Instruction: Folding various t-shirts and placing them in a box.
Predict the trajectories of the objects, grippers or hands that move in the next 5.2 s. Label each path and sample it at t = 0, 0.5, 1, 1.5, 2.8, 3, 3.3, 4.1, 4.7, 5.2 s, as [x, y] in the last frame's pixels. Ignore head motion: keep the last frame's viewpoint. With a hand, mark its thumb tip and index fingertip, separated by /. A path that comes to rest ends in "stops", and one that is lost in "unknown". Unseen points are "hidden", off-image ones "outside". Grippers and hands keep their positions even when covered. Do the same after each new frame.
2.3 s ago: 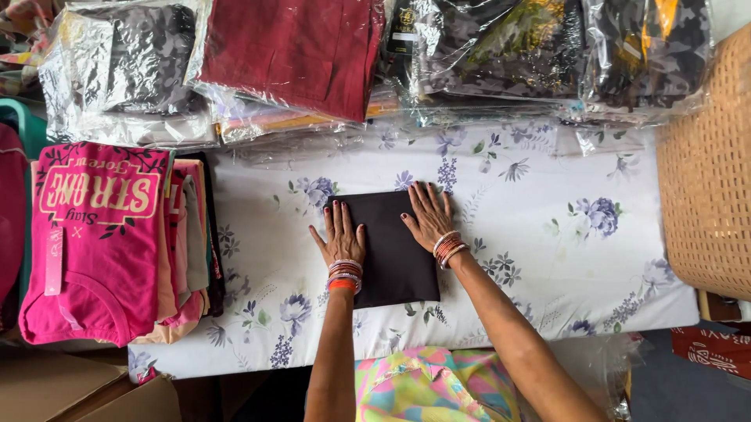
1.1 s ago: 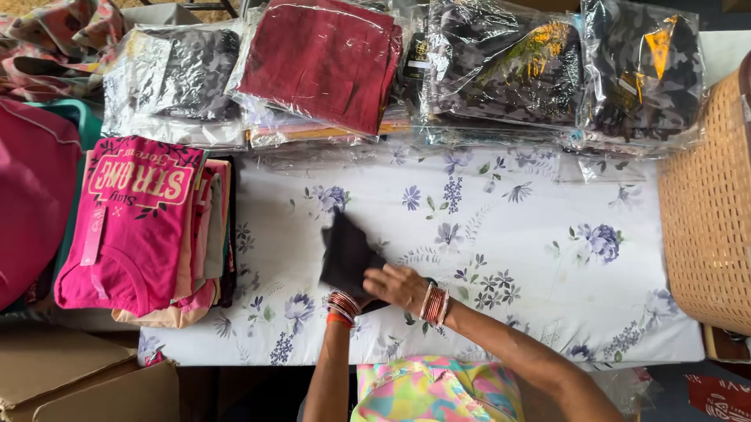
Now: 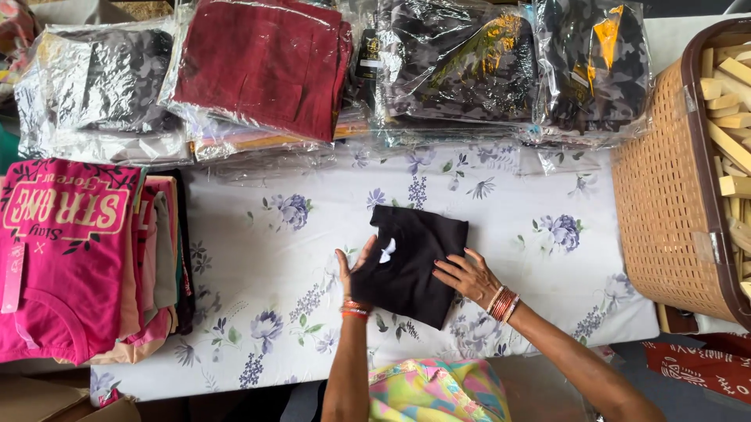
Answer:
black t-shirt: [411, 265] [414, 266] [414, 264] [422, 278] [420, 274] [420, 274] [420, 274] [427, 274] [434, 284] [387, 297]
left hand: [384, 261]/[380, 239] [375, 291]/[365, 265] [372, 297]/[357, 278] [394, 327]/[376, 301] [407, 326]/[411, 299] [392, 343]/[392, 314] [413, 333]/[415, 327] [462, 331]/[478, 325] [376, 267]/[400, 263] [365, 316]/[345, 266]
right hand: [455, 276]/[434, 271] [459, 232]/[475, 220] [453, 280]/[474, 264] [459, 310]/[479, 282] [443, 326]/[443, 297] [458, 333]/[457, 305] [467, 289]/[479, 274] [455, 274]/[469, 265] [466, 297]/[476, 267] [419, 290]/[420, 256]

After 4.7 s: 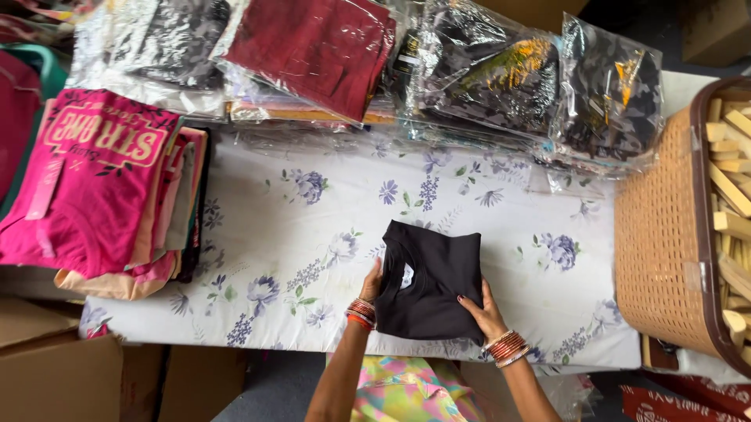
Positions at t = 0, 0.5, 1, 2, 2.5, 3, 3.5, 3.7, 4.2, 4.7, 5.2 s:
black t-shirt: [431, 282] [390, 280] [229, 216] [100, 166] [96, 159] stops
black t-shirt: hidden outside outside outside outside outside outside outside outside outside [305, 280]
left hand: [377, 258]/[400, 260] [362, 298]/[350, 249] [205, 260]/[165, 220] [88, 242]/[60, 230] outside outside outside outside outside outside [155, 238]/[153, 238]
right hand: [461, 298]/[473, 273] [417, 284]/[422, 253] [256, 208]/[251, 171] [122, 111]/[102, 90] [292, 217]/[294, 193] unknown

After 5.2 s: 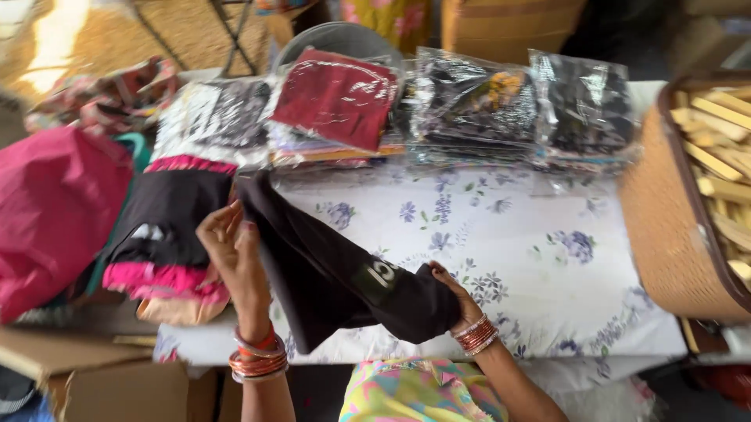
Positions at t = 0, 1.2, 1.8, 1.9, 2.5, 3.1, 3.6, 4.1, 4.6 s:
black t-shirt: [343, 275] [454, 269] [710, 377] [674, 309] [441, 250] [451, 246] [447, 247] [443, 283] [455, 279]
left hand: [237, 227]/[234, 230] [412, 244]/[407, 226] [667, 341]/[662, 327] [586, 291]/[582, 275] [365, 314]/[352, 310] [365, 301]/[359, 293] [358, 306]/[355, 303] [354, 349]/[343, 348] [383, 241]/[368, 219]
right hand: [439, 274]/[431, 265] [515, 269]/[545, 236] [667, 271]/[706, 259] [584, 220]/[603, 199] [457, 259]/[458, 234] [538, 285]/[574, 281] [523, 281]/[518, 269] [560, 348]/[551, 336] [545, 236]/[546, 226]

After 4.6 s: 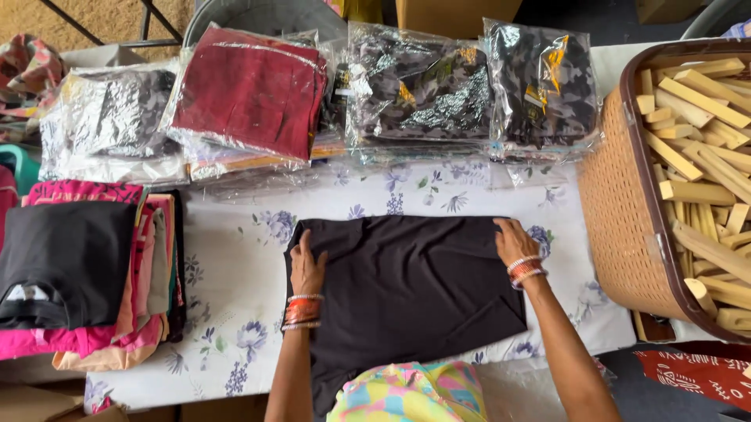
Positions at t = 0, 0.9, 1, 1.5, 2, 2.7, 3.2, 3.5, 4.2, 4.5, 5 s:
black t-shirt: [405, 291] [398, 259] [399, 257] [386, 239] [394, 243] [398, 251] [406, 272] [405, 274] [399, 269] stops
left hand: [325, 253]/[305, 231] [301, 195]/[296, 200] [303, 188]/[299, 193] [301, 238]/[279, 226] [323, 321]/[294, 304] [315, 340]/[310, 330] [316, 359]/[307, 346] [321, 368]/[308, 356] [341, 317]/[310, 300] [325, 316]/[296, 301] [340, 264]/[326, 244]
right hand: [498, 233]/[498, 221] [496, 180]/[505, 176] [495, 178]/[504, 173] [475, 206]/[488, 188] [484, 269]/[493, 241] [517, 315]/[511, 314] [536, 337]/[524, 336] [532, 337]/[518, 335] [453, 303]/[460, 270] [487, 277]/[500, 251] [458, 228]/[466, 205]

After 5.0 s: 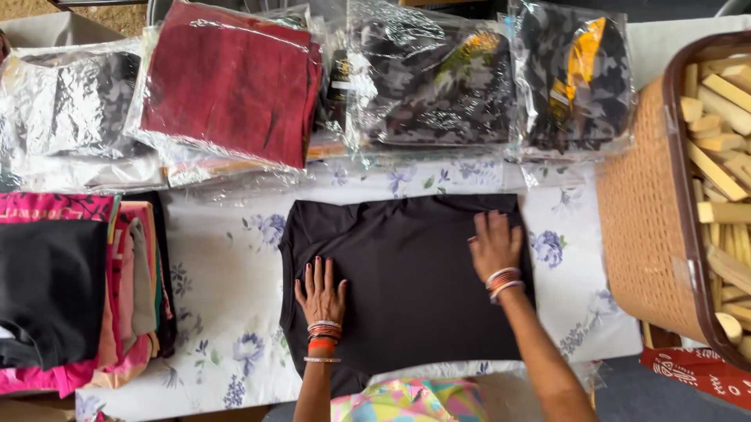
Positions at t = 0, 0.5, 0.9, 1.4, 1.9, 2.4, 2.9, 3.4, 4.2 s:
left hand: [343, 280]/[327, 259] [335, 228]/[326, 209] [357, 232]/[349, 207] [306, 220]/[288, 197] [315, 221]/[300, 200] [300, 223]/[274, 218] [290, 225]/[282, 228] [385, 252]/[379, 223] [388, 256]/[375, 229]
right hand: [471, 239]/[481, 214] [452, 219]/[462, 195] [406, 238]/[413, 208] [410, 204]/[423, 176] [475, 205]/[490, 180] [460, 225]/[472, 201] [451, 238]/[462, 214] [409, 251]/[412, 223] [427, 248]/[442, 218]

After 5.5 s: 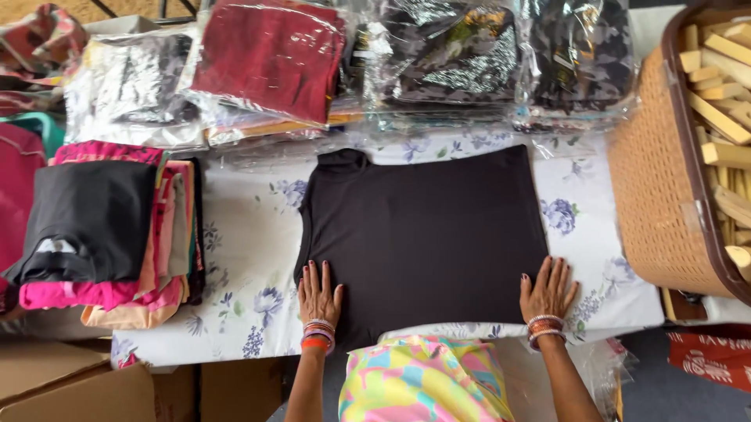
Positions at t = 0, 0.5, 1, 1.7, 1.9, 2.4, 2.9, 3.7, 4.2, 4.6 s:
black t-shirt: [425, 244] [425, 244] [425, 244] [425, 244] [416, 240] [418, 238] [418, 235] [416, 240] [424, 225] [430, 226]
left hand: [340, 284]/[323, 261] [376, 271]/[358, 245] [347, 279]/[324, 260] [335, 341]/[325, 345] [324, 330]/[316, 337] [319, 310]/[317, 297] [325, 310]/[320, 298] [324, 323]/[324, 311] [325, 240]/[327, 234] [296, 240]/[294, 237]
right hand: [526, 275]/[552, 256] [454, 282]/[464, 254] [529, 286]/[553, 263] [521, 326]/[542, 294] [513, 325]/[524, 300] [499, 328]/[506, 302] [476, 314]/[476, 293] [548, 321]/[542, 302] [534, 243]/[538, 242] [533, 239]/[542, 232]

